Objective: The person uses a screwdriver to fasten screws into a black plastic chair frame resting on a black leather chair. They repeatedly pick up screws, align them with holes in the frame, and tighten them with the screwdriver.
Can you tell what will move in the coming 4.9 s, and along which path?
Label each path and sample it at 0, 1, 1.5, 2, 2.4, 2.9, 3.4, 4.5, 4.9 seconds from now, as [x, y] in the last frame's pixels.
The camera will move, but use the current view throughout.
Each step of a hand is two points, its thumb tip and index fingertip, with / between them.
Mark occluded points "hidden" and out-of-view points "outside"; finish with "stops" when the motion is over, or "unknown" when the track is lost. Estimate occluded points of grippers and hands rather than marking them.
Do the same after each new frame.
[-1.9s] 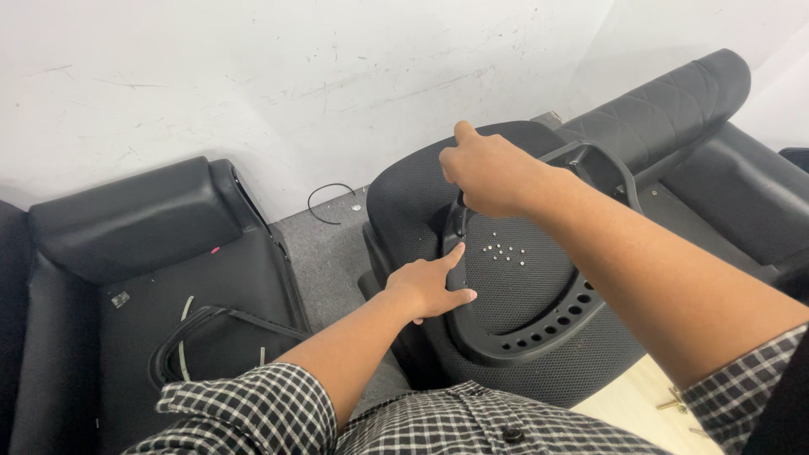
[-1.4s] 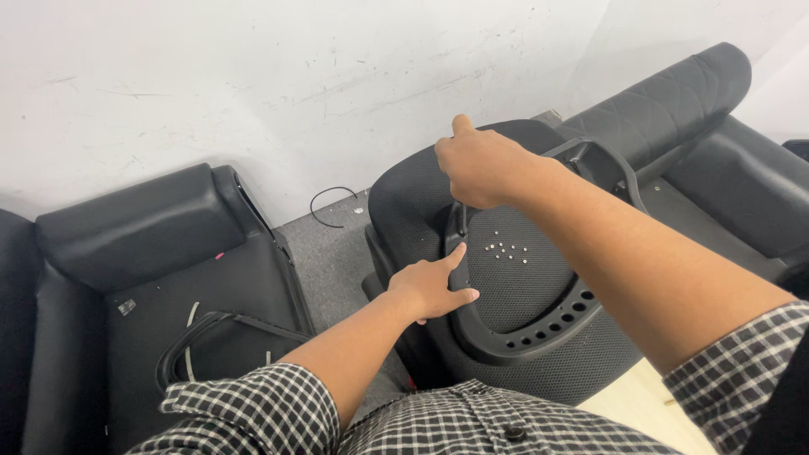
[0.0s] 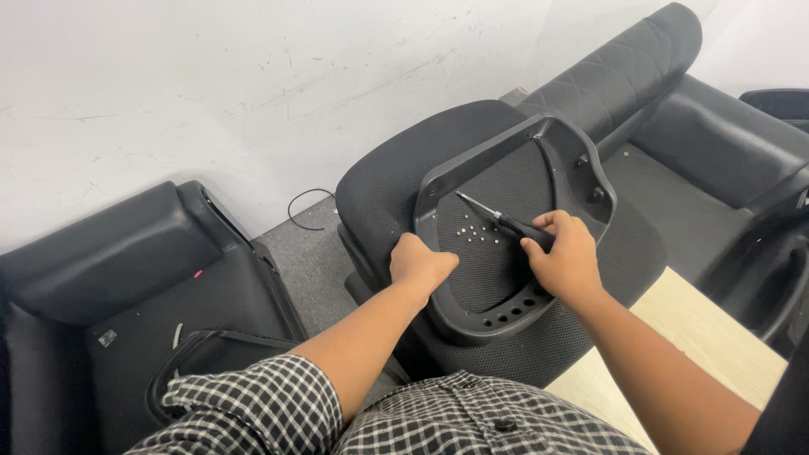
left hand: [453, 261]/[424, 251] [444, 245]/[424, 280] [450, 257]/[421, 293] [451, 263]/[420, 297] [452, 264]/[419, 292] [447, 267]/[411, 275] [450, 266]/[410, 272] [453, 266]/[415, 278] [451, 261]/[425, 269]
right hand: [527, 243]/[539, 227] [463, 233]/[464, 225] [463, 236]/[468, 233] [472, 240]/[474, 231] [465, 234]/[478, 224] [460, 232]/[475, 230] [470, 238]/[476, 231] [463, 229]/[472, 235] [467, 253]/[472, 259]

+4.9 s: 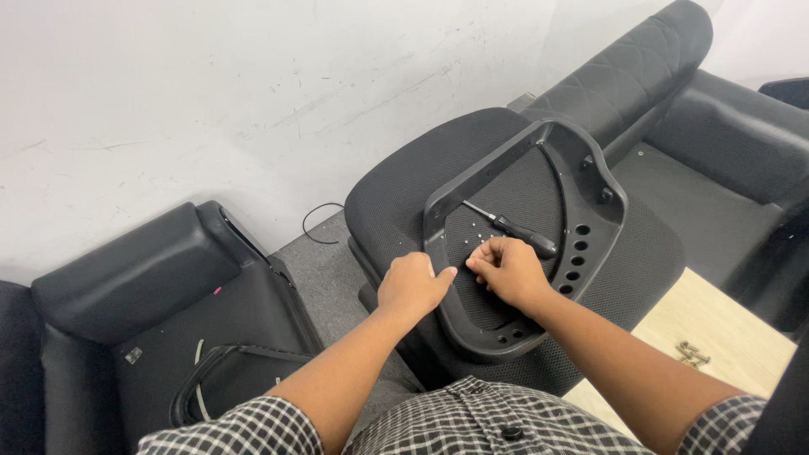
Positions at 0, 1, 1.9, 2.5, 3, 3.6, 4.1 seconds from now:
black-handled screwdriver: [512, 229] [512, 229] [505, 225] [495, 243] [521, 197] [516, 206] [514, 212]
small screw: [470, 258] [471, 260] hidden hidden hidden [437, 243] [438, 252]
left hand: [454, 270]/[430, 279] [457, 272]/[462, 280] [466, 269]/[465, 288] [473, 287]/[473, 289] [430, 250]/[433, 251] [427, 247]/[433, 247] [429, 251]/[435, 255]
right hand: [471, 262]/[477, 267] [476, 269]/[479, 262] [497, 258]/[505, 232] [498, 258]/[504, 227] [544, 173]/[563, 159] [542, 180]/[556, 168] [527, 187]/[542, 175]

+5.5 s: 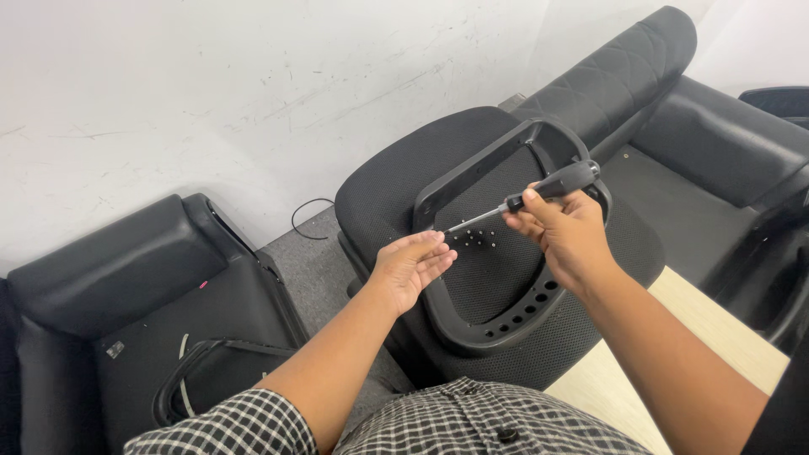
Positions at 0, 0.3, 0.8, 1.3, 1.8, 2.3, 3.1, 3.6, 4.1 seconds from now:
black-handled screwdriver: [525, 200] [532, 200] [491, 211] [484, 215] [477, 216] [465, 219] [459, 229] [444, 230] [449, 222]
small screw: [445, 234] [458, 241] [441, 269] [441, 272] [440, 272] [438, 274] [438, 278] [434, 274] [433, 265]
left hand: [439, 235]/[437, 236] [421, 229]/[421, 245] [427, 270]/[411, 275] [428, 271]/[412, 279] [430, 273]/[413, 278] [431, 273]/[413, 278] [447, 296]/[414, 275] [442, 295]/[435, 299] [444, 286]/[445, 283]
right hand: [529, 190]/[527, 191] [539, 191]/[539, 192] [480, 218]/[486, 210] [473, 223]/[478, 213] [466, 229]/[483, 206] [460, 210]/[469, 182] [476, 209]/[464, 203] [466, 215]/[446, 209] [485, 213]/[451, 207]

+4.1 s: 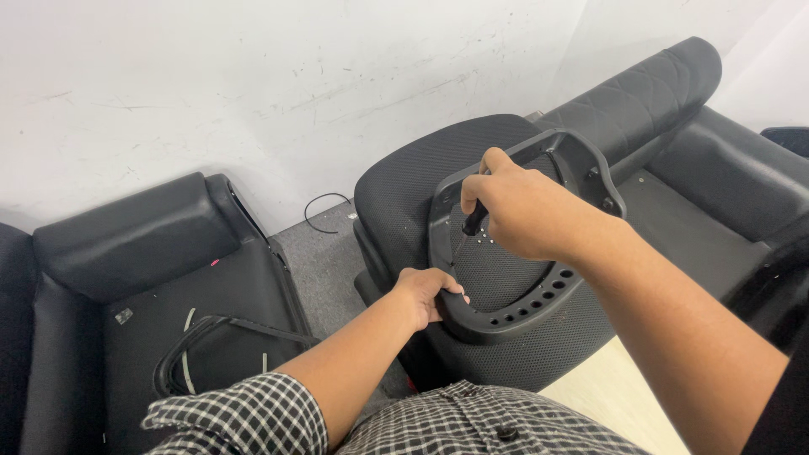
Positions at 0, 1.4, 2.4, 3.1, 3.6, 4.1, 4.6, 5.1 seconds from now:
black-handled screwdriver: [473, 221] [464, 221] [465, 222] [455, 224] [455, 227] [453, 228] [455, 228] [451, 219]
left hand: [456, 286]/[457, 284] [454, 285]/[459, 280] [457, 285]/[460, 283] [461, 285]/[463, 284] [459, 284]/[457, 284] [468, 274]/[459, 284] [467, 281]/[460, 285] [463, 289]/[459, 285]
right hand: [509, 215]/[476, 207] [495, 211]/[463, 194] [474, 198]/[477, 195] [467, 203]/[466, 199] [462, 198]/[466, 195] [474, 210]/[471, 206] [482, 215]/[479, 214] [435, 188]/[452, 192]

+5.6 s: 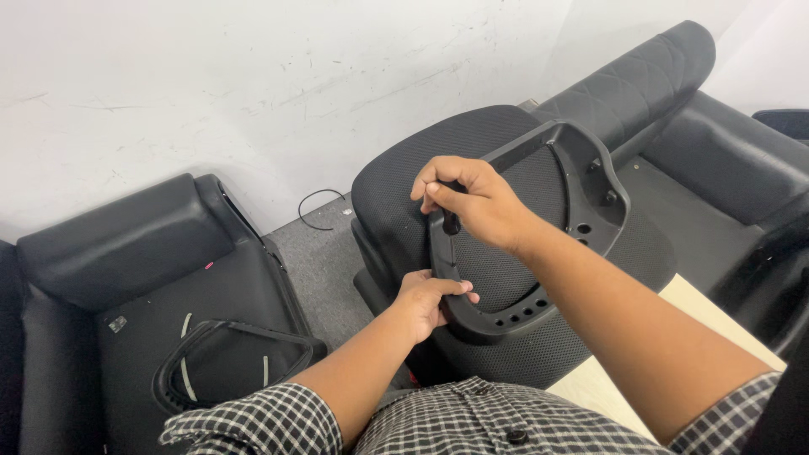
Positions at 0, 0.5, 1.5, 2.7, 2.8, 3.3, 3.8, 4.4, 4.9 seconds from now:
black-handled screwdriver: [451, 220] [476, 207] [478, 207] [542, 226] [542, 223] [522, 224] stops
left hand: [466, 284]/[463, 280] [461, 288]/[462, 282] [468, 287]/[466, 282] [471, 246]/[463, 238] [468, 241]/[464, 233] [463, 238]/[455, 232] [466, 233]/[458, 224] stops
right hand: [425, 190]/[414, 200] [480, 143]/[491, 182] [464, 153]/[471, 180] [555, 222]/[570, 242] [552, 219]/[569, 242] [531, 220]/[555, 244] stops

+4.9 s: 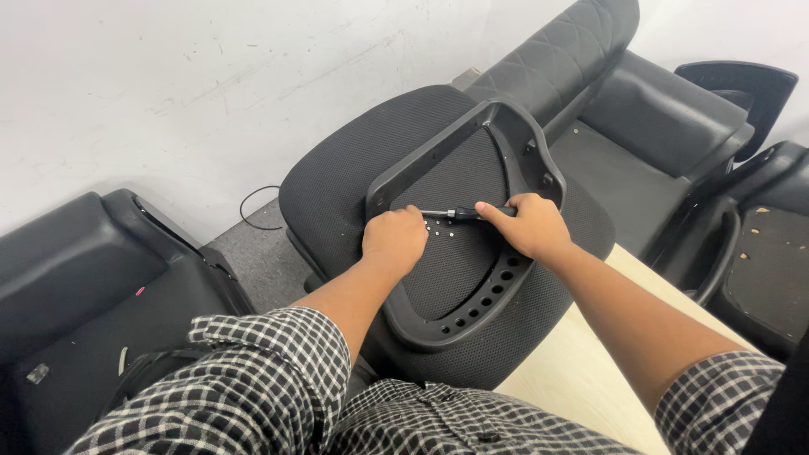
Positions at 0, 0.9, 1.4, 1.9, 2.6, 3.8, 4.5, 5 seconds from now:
black-handled screwdriver: [466, 214] [468, 213] [467, 214] [469, 216] [479, 227] [487, 214] [487, 215] [490, 221]
left hand: [424, 231]/[405, 226] [421, 229]/[407, 226] [406, 236]/[405, 225] [419, 226]/[406, 232] [417, 256]/[411, 259] [390, 221]/[384, 208] [389, 225]/[382, 213] [389, 234]/[379, 217]
right hand: [477, 208]/[507, 229] [478, 208]/[508, 227] [480, 208]/[507, 225] [480, 211]/[509, 232] [495, 227]/[504, 241] [522, 207]/[515, 203] [519, 210]/[512, 207] [519, 224]/[513, 210]

